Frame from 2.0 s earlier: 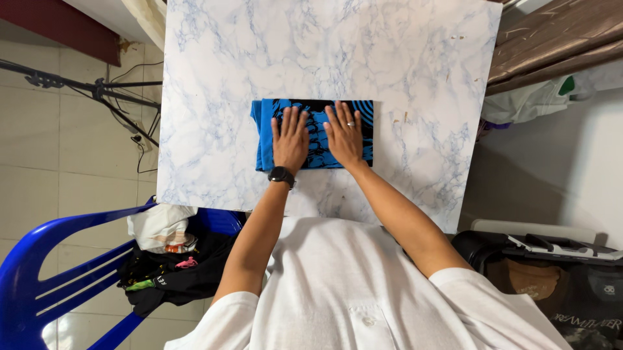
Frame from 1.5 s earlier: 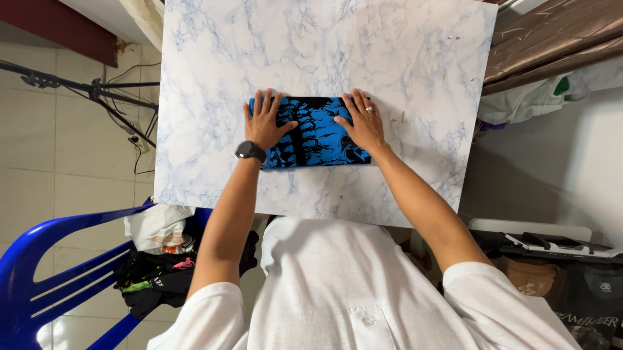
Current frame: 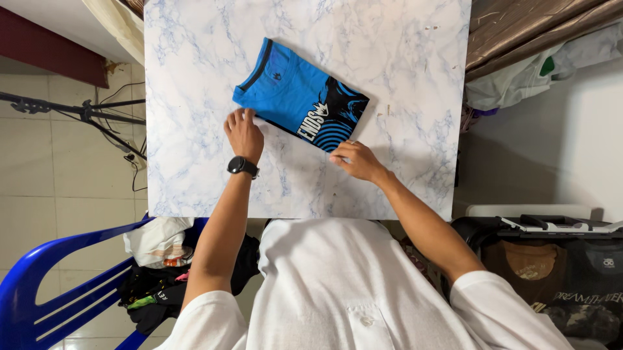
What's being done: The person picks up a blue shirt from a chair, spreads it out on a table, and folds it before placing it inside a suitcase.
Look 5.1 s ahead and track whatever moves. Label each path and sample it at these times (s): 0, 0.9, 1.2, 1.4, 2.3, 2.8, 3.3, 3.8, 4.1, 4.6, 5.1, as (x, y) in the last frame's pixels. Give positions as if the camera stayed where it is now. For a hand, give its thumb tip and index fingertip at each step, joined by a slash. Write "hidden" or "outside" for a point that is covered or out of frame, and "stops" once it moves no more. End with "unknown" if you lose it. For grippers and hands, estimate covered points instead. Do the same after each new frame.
blue and black printed T-shirt: (302, 99) (309, 135) (308, 139) (305, 138) (309, 135) (308, 139) (305, 142) (305, 142) (305, 142) (309, 140) (309, 151)
left hand: (250, 126)/(255, 112) (281, 128)/(269, 120) (277, 128)/(272, 126) (273, 128)/(269, 122) (276, 125)/(275, 117) (269, 113)/(265, 117) (299, 131)/(287, 113) (327, 182)/(329, 160) (320, 184)/(328, 168) (292, 156)/(275, 145) (295, 163)/(282, 158)
right hand: (331, 159)/(332, 158) (298, 186)/(295, 185) (342, 107)/(340, 101) (334, 104)/(328, 99) (316, 97)/(320, 89) (326, 92)/(330, 91) (308, 113)/(313, 96) (310, 122)/(313, 98) (310, 123)/(315, 97) (329, 130)/(349, 119) (325, 148)/(335, 142)

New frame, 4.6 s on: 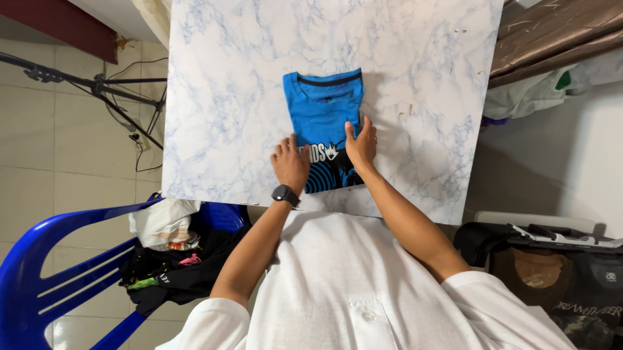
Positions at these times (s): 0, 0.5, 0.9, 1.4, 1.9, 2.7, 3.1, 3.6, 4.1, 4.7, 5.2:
blue and black printed T-shirt: (325, 131) (324, 142) (319, 132) (321, 151) (355, 160) (519, 155) outside outside outside outside outside
left hand: (306, 146)/(291, 133) (309, 153)/(296, 147) (318, 156)/(312, 130) (328, 179)/(327, 151) (325, 165)/(330, 161) (449, 100)/(458, 93) (588, 55)/(602, 43) outside outside outside outside
right hand: (346, 123)/(367, 113) (340, 141)/(349, 135) (332, 138)/(337, 124) (331, 147)/(327, 145) (367, 159)/(365, 151) (514, 168)/(524, 153) outside outside outside outside outside

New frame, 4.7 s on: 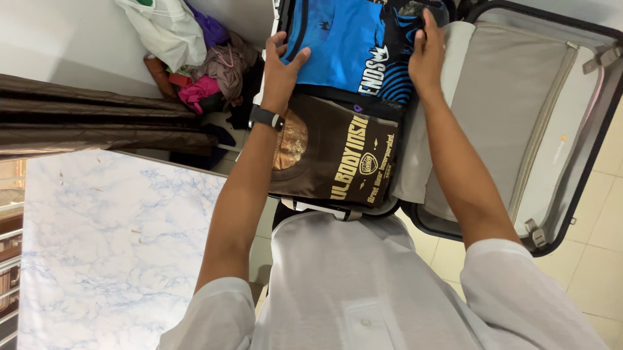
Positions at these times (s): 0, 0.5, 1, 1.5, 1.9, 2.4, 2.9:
blue and black printed T-shirt: (352, 49) (349, 46) (363, 55) stops
left hand: (308, 53)/(287, 35) (294, 48)/(281, 43) (335, 43)/(338, 18) (363, 45)/(357, 16) (341, 38)/(330, 8) (323, 36)/(312, 11) (312, 86)/(330, 52)
right hand: (418, 32)/(425, 14) (409, 16)/(426, 13) (402, 40)/(418, 18) (377, 49)/(392, 26) (385, 49)/(404, 31) (403, 51)/(426, 35) (455, 88)/(476, 63)

